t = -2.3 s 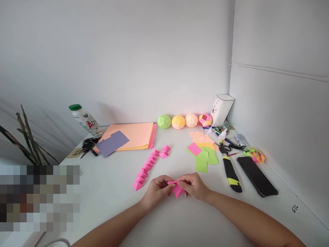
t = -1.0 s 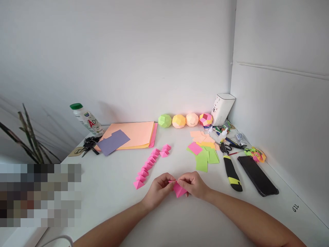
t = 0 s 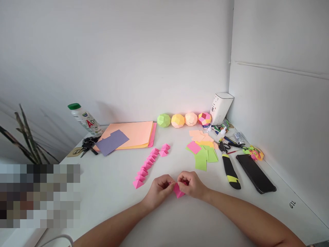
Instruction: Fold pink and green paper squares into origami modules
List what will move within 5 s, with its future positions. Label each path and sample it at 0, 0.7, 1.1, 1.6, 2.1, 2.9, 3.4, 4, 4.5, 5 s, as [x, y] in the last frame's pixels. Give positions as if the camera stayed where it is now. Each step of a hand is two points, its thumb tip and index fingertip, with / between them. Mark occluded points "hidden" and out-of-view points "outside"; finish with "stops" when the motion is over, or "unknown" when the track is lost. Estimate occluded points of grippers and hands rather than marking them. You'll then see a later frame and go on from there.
pink origami paper: [178, 190] [175, 184] [175, 181] [174, 184] [173, 182] [174, 182] [174, 184] stops
left hand: [175, 183]/[174, 188] [169, 173]/[168, 180] [172, 175]/[169, 172] [173, 180]/[167, 179] [173, 183]/[176, 172] [175, 182]/[179, 183] [175, 183]/[178, 188] [175, 184]/[175, 192] stops
right hand: [180, 185]/[181, 186] [179, 179]/[182, 181] [179, 178]/[180, 178] [177, 182]/[175, 173] [177, 184]/[178, 184] [178, 182]/[182, 181] stops

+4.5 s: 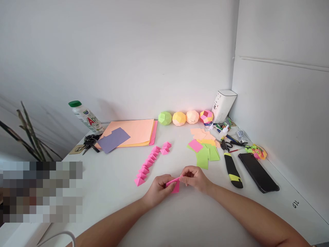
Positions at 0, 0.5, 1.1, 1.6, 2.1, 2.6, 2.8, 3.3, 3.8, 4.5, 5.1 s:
left hand: [176, 181]/[176, 190] [176, 182]/[176, 190] [176, 182]/[175, 191] [177, 180]/[178, 181] [176, 179]/[176, 182] [176, 180]/[175, 186] [176, 179]/[175, 186] [175, 182]/[173, 186] [176, 180]/[175, 186] [174, 174]/[174, 180] [172, 173]/[174, 172]
right hand: [180, 179]/[183, 179] [180, 180]/[182, 179] [180, 178]/[183, 179] [180, 178]/[181, 177] [178, 180]/[175, 181] [178, 180]/[176, 184] [178, 180]/[176, 184] [177, 182]/[179, 184] [178, 182]/[179, 183] [179, 177]/[181, 179] [180, 173]/[180, 171]

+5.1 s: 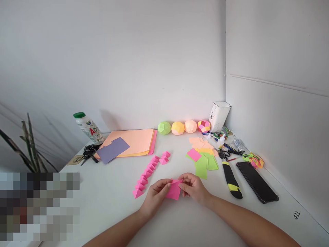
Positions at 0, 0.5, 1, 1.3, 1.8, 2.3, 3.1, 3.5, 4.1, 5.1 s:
left hand: [171, 184]/[173, 182] [173, 188]/[173, 182] [175, 191]/[176, 184] [175, 192]/[177, 185] [175, 192]/[176, 186] [175, 192]/[176, 186] [174, 190]/[175, 185] [174, 189]/[173, 184] [173, 189]/[175, 188] [173, 191]/[176, 192]
right hand: [179, 184]/[178, 181] [178, 185]/[179, 191] [177, 188]/[175, 184] [177, 189]/[175, 185] [177, 189]/[176, 188] [177, 191]/[175, 190] [177, 191]/[174, 189] [174, 198]/[170, 189] [177, 192]/[173, 193] [176, 190]/[176, 193]

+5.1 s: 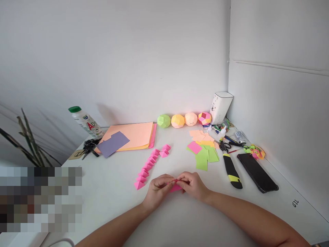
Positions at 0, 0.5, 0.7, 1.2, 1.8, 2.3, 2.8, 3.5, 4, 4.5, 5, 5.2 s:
pink origami paper: [175, 187] [175, 187] [175, 187] [176, 189] [175, 186] [177, 182] [176, 182] stops
left hand: [174, 182]/[177, 183] [175, 181]/[175, 185] [174, 182]/[174, 185] [175, 183]/[170, 189] [174, 178]/[172, 186] [175, 180]/[174, 181] [176, 182]/[177, 177] [176, 181]/[176, 180] [175, 181]/[172, 181] [174, 180]/[174, 174] stops
right hand: [177, 182]/[177, 184] [177, 184]/[176, 186] [177, 183]/[177, 187] [177, 185]/[180, 188] [177, 184]/[179, 185] [178, 178]/[175, 176] [179, 179]/[176, 177] [177, 185]/[174, 183] [181, 181]/[178, 183] [181, 183]/[177, 182] [181, 178]/[177, 177] [182, 182]/[175, 178]

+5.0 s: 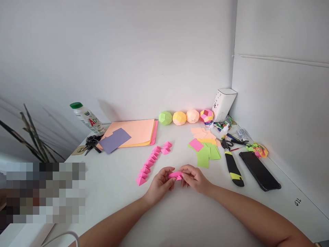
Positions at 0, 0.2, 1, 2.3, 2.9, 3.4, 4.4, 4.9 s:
pink origami paper: [176, 176] [177, 177] [174, 175] [175, 178] [177, 181] [176, 186] [177, 178] [177, 180]
left hand: [176, 176]/[174, 170] [177, 177]/[176, 171] [175, 173]/[174, 168] [177, 175]/[177, 176] [176, 175]/[173, 181] [179, 180]/[173, 185] [177, 181]/[178, 170] [177, 184]/[178, 169]
right hand: [182, 175]/[178, 174] [184, 179]/[176, 175] [180, 181]/[175, 178] [180, 181]/[179, 182] [184, 184]/[176, 185] [180, 186]/[178, 189] [180, 180]/[180, 183] [177, 178]/[179, 180]

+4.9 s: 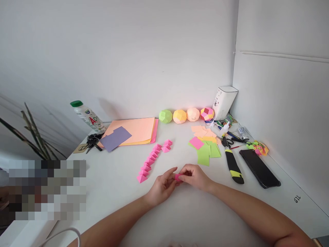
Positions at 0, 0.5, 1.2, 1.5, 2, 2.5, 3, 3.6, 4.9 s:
left hand: [177, 181]/[179, 167] [179, 177]/[176, 185] [180, 178]/[176, 185] [179, 178]/[173, 184] [178, 175]/[172, 183] [178, 172]/[176, 184] [178, 174]/[182, 171] [179, 177]/[184, 171] [180, 179]/[184, 171]
right hand: [178, 176]/[180, 178] [178, 175]/[181, 178] [179, 176]/[181, 178] [182, 180]/[184, 181] [184, 178]/[184, 180] [181, 175]/[184, 176] [181, 179]/[177, 181] [180, 176]/[181, 176] [182, 181]/[183, 182]

